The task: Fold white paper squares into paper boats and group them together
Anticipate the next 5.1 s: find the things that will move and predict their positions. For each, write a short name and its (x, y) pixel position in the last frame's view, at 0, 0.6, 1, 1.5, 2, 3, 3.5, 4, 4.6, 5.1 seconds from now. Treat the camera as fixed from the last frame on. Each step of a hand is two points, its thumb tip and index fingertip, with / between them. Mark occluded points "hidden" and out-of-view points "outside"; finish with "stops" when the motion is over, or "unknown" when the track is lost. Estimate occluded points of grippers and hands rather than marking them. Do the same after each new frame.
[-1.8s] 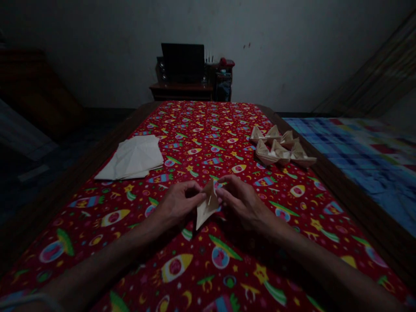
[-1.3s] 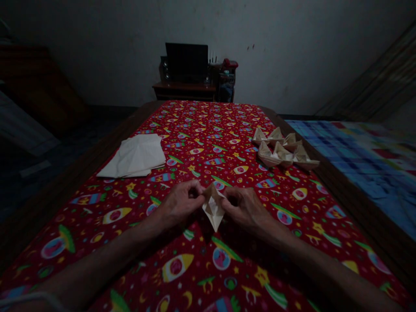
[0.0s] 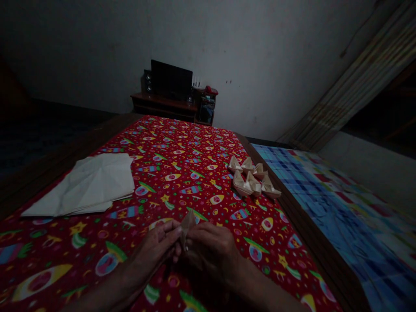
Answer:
folded paper boat: (187, 228) (204, 200) (206, 201) (208, 202) (244, 177) (240, 180) stops
left hand: (185, 227)/(183, 236) (206, 199)/(202, 205) (204, 207)/(207, 203) (202, 212)/(205, 201) (202, 210)/(205, 202) (201, 211)/(205, 206) stops
right hand: (191, 248)/(184, 246) (212, 212)/(206, 212) (215, 211)/(207, 210) (213, 214)/(207, 213) (252, 183)/(247, 180) (246, 181)/(243, 186) unknown

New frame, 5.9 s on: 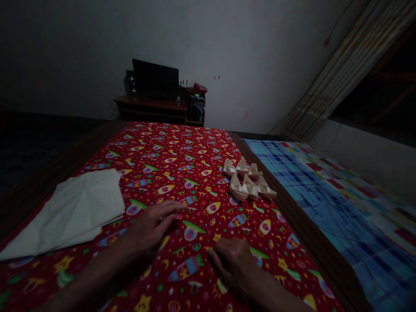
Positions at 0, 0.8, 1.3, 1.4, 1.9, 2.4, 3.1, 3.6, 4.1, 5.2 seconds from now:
white paper sheet: (78, 207) (78, 207) (78, 207) (78, 207) (78, 207) (78, 207) (78, 207) (78, 207) (69, 199) (178, 222)
right hand: (211, 253)/(217, 263) (212, 252)/(219, 262) (212, 253)/(218, 264) (212, 253)/(218, 262) (212, 255)/(219, 264) (212, 254)/(219, 263) (213, 253)/(219, 263) (213, 255)/(220, 264) (213, 254)/(220, 263) (213, 248)/(205, 231)

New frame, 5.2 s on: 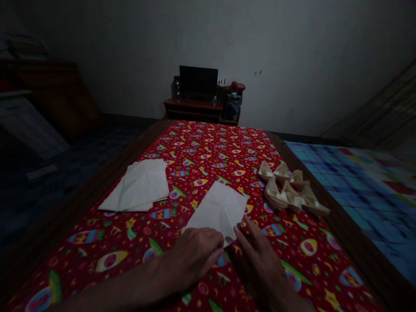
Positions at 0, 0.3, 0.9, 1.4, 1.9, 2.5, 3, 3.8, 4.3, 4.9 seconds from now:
white paper sheet: (218, 213) (227, 222) (218, 234) (217, 219) (215, 217) (216, 219) (214, 219) (213, 220) stops
left hand: (221, 251)/(219, 256) outside/(241, 257) (190, 249)/(207, 250) (199, 220)/(193, 228) (199, 215)/(193, 214) (215, 246)/(222, 227) (215, 250)/(226, 232) (215, 252)/(229, 238) (192, 262)/(207, 247) (201, 247)/(207, 223)
right hand: (242, 250)/(236, 230) (242, 259)/(228, 243) (248, 255)/(234, 246) (241, 226)/(239, 235) (238, 224)/(240, 232) (238, 223)/(240, 231) (237, 224)/(240, 231) (233, 241)/(221, 224) (235, 265)/(227, 236) (219, 268)/(213, 240)

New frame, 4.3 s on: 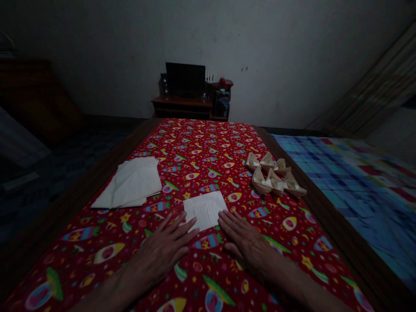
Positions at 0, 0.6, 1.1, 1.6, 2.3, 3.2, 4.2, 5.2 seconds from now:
white paper sheet: (205, 211) (205, 211) (206, 211) (206, 210) (211, 223) (211, 215) stops
left hand: (187, 246)/(200, 233) (195, 233)/(200, 212) (196, 234)/(190, 206) (194, 238)/(191, 207) (202, 238)/(206, 236) (202, 204)/(201, 206) (219, 236)/(224, 213) (208, 248)/(213, 221)
right hand: (226, 245)/(218, 221) (212, 249)/(205, 225) (212, 238)/(202, 225) (209, 230)/(202, 228) (227, 242)/(219, 240) (225, 214)/(227, 221) (226, 213)/(226, 215) (224, 253)/(217, 226)

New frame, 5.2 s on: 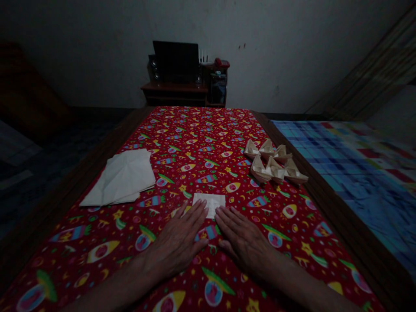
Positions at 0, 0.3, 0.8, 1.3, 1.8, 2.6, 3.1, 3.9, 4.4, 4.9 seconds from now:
left hand: (206, 241)/(211, 213) (198, 237)/(204, 214) (196, 214)/(202, 213) (197, 203)/(208, 188) (199, 224)/(204, 223) (201, 213)/(195, 217) (201, 213)/(197, 213) (203, 241)/(209, 219) (191, 240)/(199, 224) (198, 231)/(205, 224)
right hand: (222, 245)/(215, 218) (231, 233)/(219, 221) (224, 206)/(226, 210) (225, 208)/(223, 211) (217, 224)/(216, 225) (220, 216)/(222, 218) (220, 216)/(221, 218) (226, 231)/(217, 221) (225, 227)/(220, 223) (223, 199)/(222, 189)

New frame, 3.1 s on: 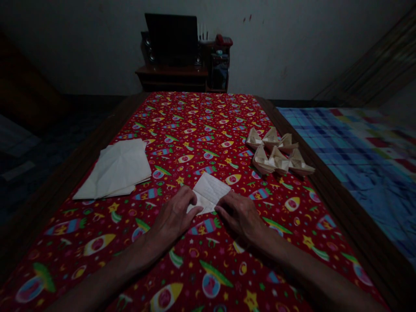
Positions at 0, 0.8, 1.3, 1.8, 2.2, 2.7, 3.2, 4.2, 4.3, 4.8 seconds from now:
white paper sheet: (209, 193) (208, 193) (207, 195) (207, 195) (211, 206) (212, 207) (208, 204) (208, 201) stops
left hand: (200, 205)/(196, 206) (202, 234)/(208, 211) (189, 233)/(197, 216) (196, 224)/(203, 216) (192, 216)/(205, 208) (189, 229)/(210, 215) (190, 234)/(211, 220) (190, 238)/(214, 221) stops
right hand: (219, 208)/(220, 211) (226, 224)/(216, 214) (224, 219)/(219, 215) (223, 191)/(222, 181) (228, 217)/(224, 210) (223, 239)/(216, 228) (220, 213)/(223, 219) (216, 206)/(222, 212) stops

